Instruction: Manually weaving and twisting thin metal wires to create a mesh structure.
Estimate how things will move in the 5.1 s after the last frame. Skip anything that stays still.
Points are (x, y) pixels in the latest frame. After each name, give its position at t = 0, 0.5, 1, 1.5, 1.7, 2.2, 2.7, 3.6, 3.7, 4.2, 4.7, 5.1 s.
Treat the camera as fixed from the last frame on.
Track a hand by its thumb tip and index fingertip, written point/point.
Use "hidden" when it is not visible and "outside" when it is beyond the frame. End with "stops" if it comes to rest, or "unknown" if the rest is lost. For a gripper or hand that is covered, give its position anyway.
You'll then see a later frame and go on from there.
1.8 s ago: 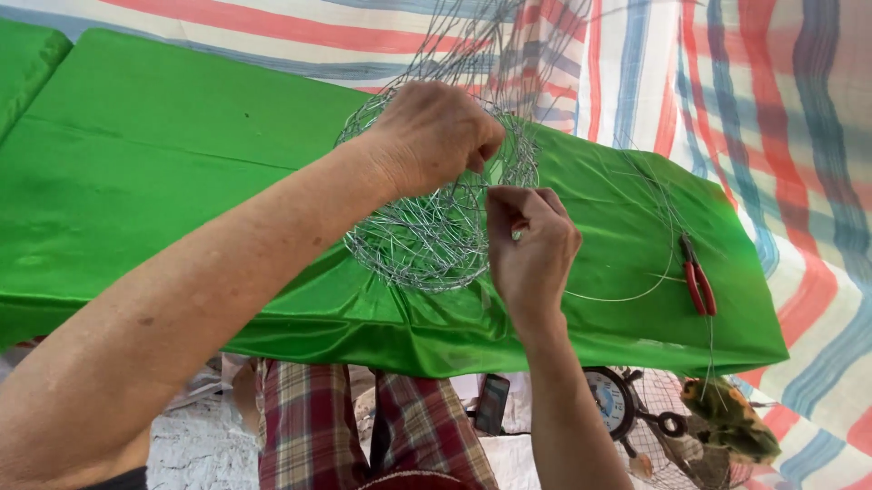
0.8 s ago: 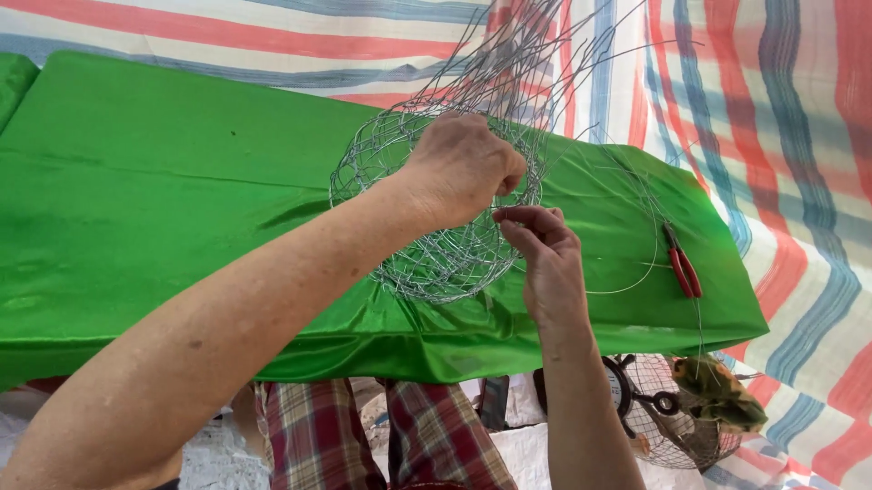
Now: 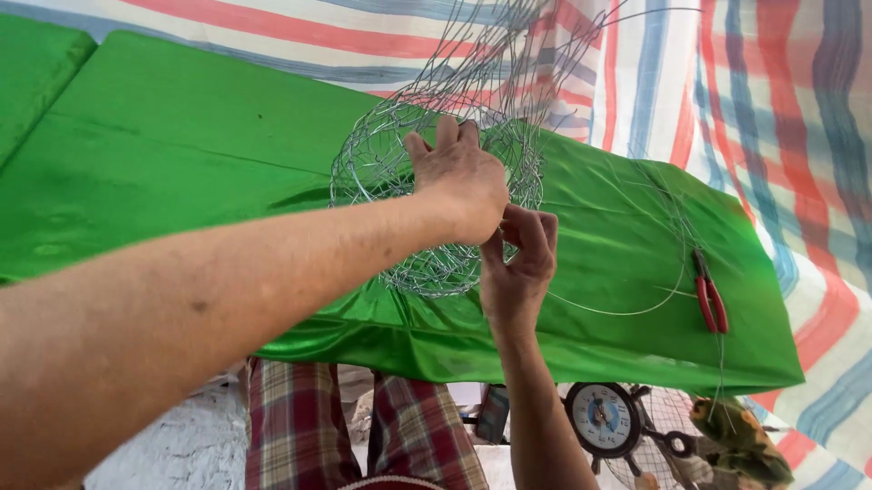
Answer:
woven silver wire mesh basket: (436, 195) (444, 205) (426, 201) (414, 199) (419, 200) (432, 199) (439, 198) (432, 196) (436, 193) (421, 191) stops
left hand: (490, 183)/(480, 203) (482, 169)/(458, 181) (485, 159)/(465, 176) (480, 156)/(466, 174) (480, 163)/(463, 187) (485, 164)/(473, 187) (486, 154)/(464, 187) (471, 163)/(511, 129) (451, 206)/(465, 153) (465, 193)/(448, 127) (477, 200)/(470, 144) (473, 218)/(473, 164)
right hand: (483, 222)/(492, 204) (479, 222)/(467, 206) (461, 205)/(458, 189) (453, 202)/(451, 177) (472, 209)/(476, 204) (478, 204)/(477, 200) (480, 199)/(467, 204) (493, 205)/(498, 198) (495, 210)/(498, 204) (516, 210)/(514, 208) (488, 158)/(486, 164) (485, 160)/(478, 178)

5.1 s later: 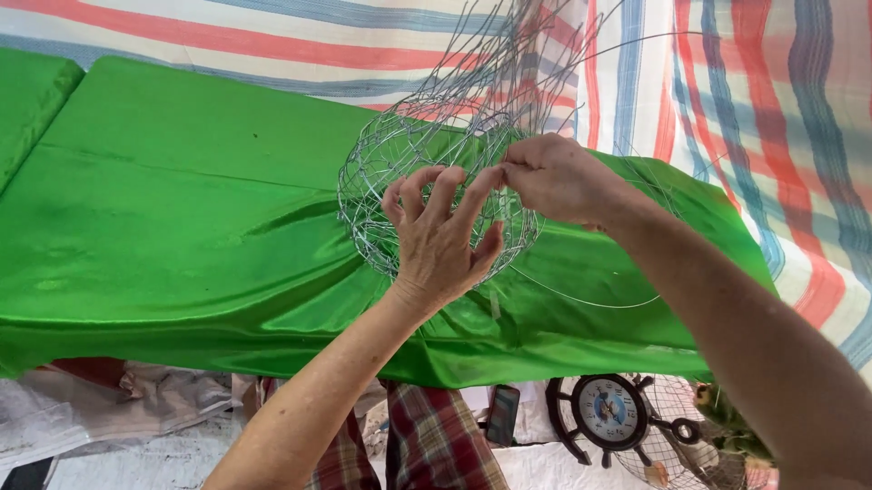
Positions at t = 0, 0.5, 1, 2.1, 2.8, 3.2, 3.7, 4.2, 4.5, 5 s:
woven silver wire mesh basket: (439, 195) (442, 197) (444, 196) (456, 200) (451, 203) (458, 203) stops
left hand: (496, 223)/(499, 168) (495, 227)/(496, 195) (496, 214)/(499, 225) (518, 238)/(493, 164) (516, 228)/(500, 158) (513, 237)/(484, 181) (520, 232)/(520, 185) (515, 265)/(493, 174) (507, 254)/(499, 182) (499, 231)/(520, 189)
right hand: (510, 164)/(500, 182) (504, 194)/(495, 216) (494, 186)/(495, 216) (505, 209)/(497, 198) (492, 267)/(482, 257) (538, 270)/(529, 265) (548, 292)/(537, 286) (662, 191)/(643, 190) (652, 183)/(623, 179) (630, 221)/(570, 247)

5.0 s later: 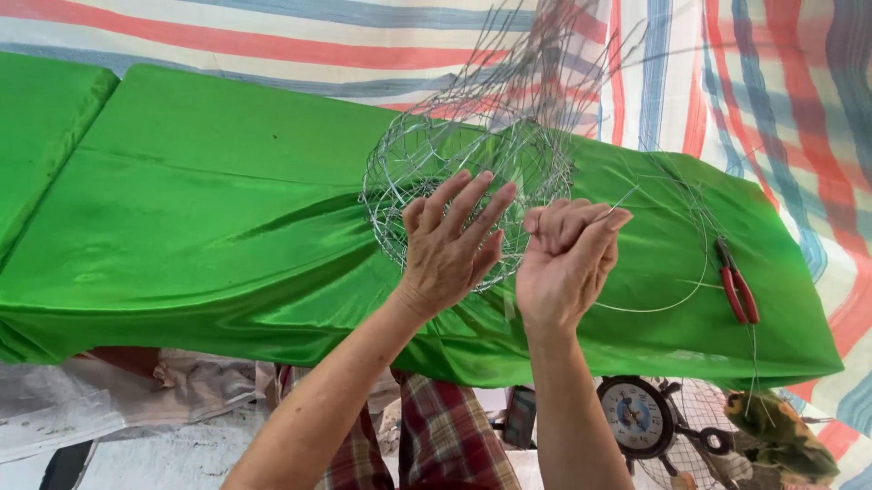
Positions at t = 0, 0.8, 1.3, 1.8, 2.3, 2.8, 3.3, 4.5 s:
woven silver wire mesh basket: (466, 200) (469, 188) (455, 183) (458, 189) (443, 188) (441, 206) stops
left hand: (499, 230)/(518, 187) (489, 214)/(507, 198) (490, 213)/(508, 198) (513, 187)/(502, 188) (487, 159)/(481, 162) (480, 189)/(475, 192) (300, 211)/(283, 196) (516, 215)/(494, 226)
right hand: (626, 218)/(566, 245) (568, 235)/(523, 275) (590, 101)/(571, 160) (554, 100)/(546, 160) (403, 348)/(401, 320) (457, 352)/(464, 325) (547, 318)/(562, 292) (563, 129)/(518, 135)

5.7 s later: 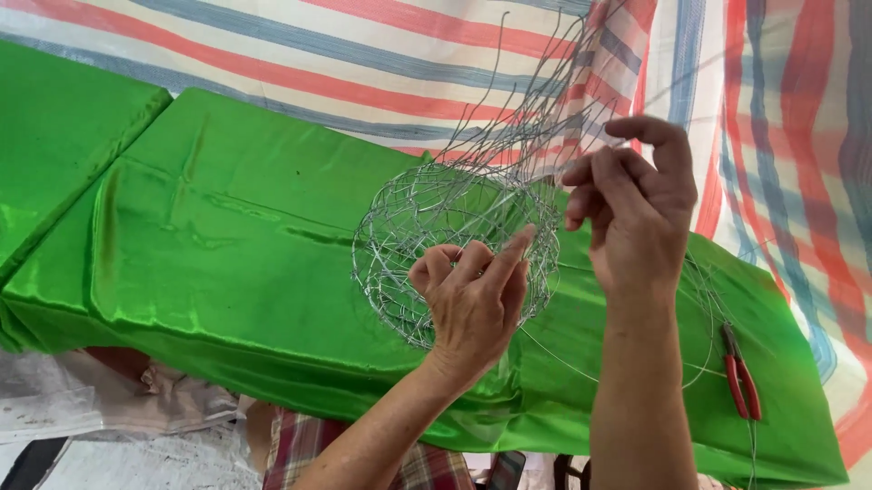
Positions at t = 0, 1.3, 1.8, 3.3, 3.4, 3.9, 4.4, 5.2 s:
left hand: (526, 255)/(529, 223) (498, 232)/(509, 222) (496, 228)/(502, 224) (540, 188)/(529, 178) (534, 185)/(524, 190) (518, 189)/(513, 197) (516, 186)/(508, 195) (524, 198)/(518, 205)
right hand: (602, 152)/(619, 131) (559, 201)/(555, 176) (552, 205)/(543, 190) (526, 207)/(521, 229) (535, 208)/(530, 235) (531, 210)/(528, 192) (520, 192)/(516, 191) (534, 191)/(526, 205)

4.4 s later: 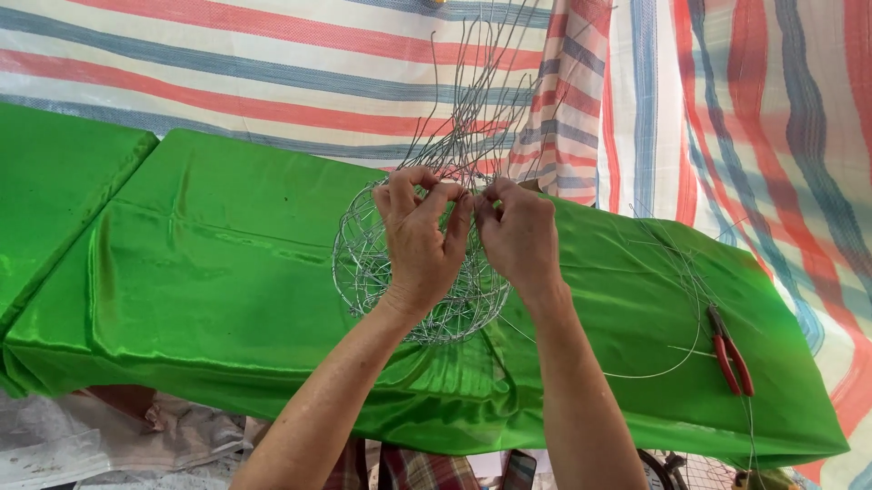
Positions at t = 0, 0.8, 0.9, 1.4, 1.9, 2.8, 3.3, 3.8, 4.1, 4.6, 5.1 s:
left hand: (471, 192)/(465, 202) (482, 203)/(477, 210) (479, 201)/(475, 209) (456, 193)/(458, 204) (451, 191)/(449, 202) (444, 191)/(447, 198) (454, 196)/(455, 200) (451, 201)/(455, 203) (459, 207)/(458, 212) (462, 212)/(459, 214) (464, 203)/(465, 202)
right hand: (483, 198)/(480, 197) (496, 196)/(490, 209) (493, 183)/(485, 186) (493, 157)/(471, 143) (469, 167)/(450, 153) (520, 135)/(526, 151) (594, 142)/(594, 189) (522, 155)/(569, 167) (657, 83)/(631, 159) (582, 61)/(584, 92) (545, 226)/(542, 215)

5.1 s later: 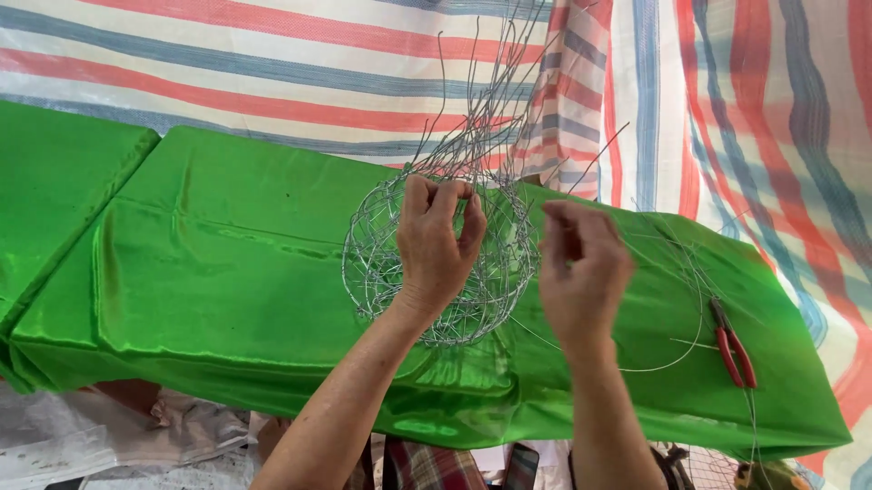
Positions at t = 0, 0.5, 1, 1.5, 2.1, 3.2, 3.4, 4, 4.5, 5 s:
left hand: (471, 197)/(471, 196) (478, 199)/(478, 199) (464, 191)/(464, 191) (476, 192)/(476, 195) (505, 235)/(495, 221) (504, 224)/(508, 221) (503, 227)/(508, 224) (506, 231)/(507, 230) (516, 230)/(501, 239) (499, 231)/(499, 231)
right hand: (552, 219)/(549, 207) (498, 216)/(496, 212) (515, 212)/(517, 221) (527, 223)/(526, 216) (522, 220)/(512, 201) (517, 224)/(509, 234) (513, 228)/(512, 235) (522, 212)/(517, 206) (528, 201)/(538, 208) (534, 204)/(545, 210)

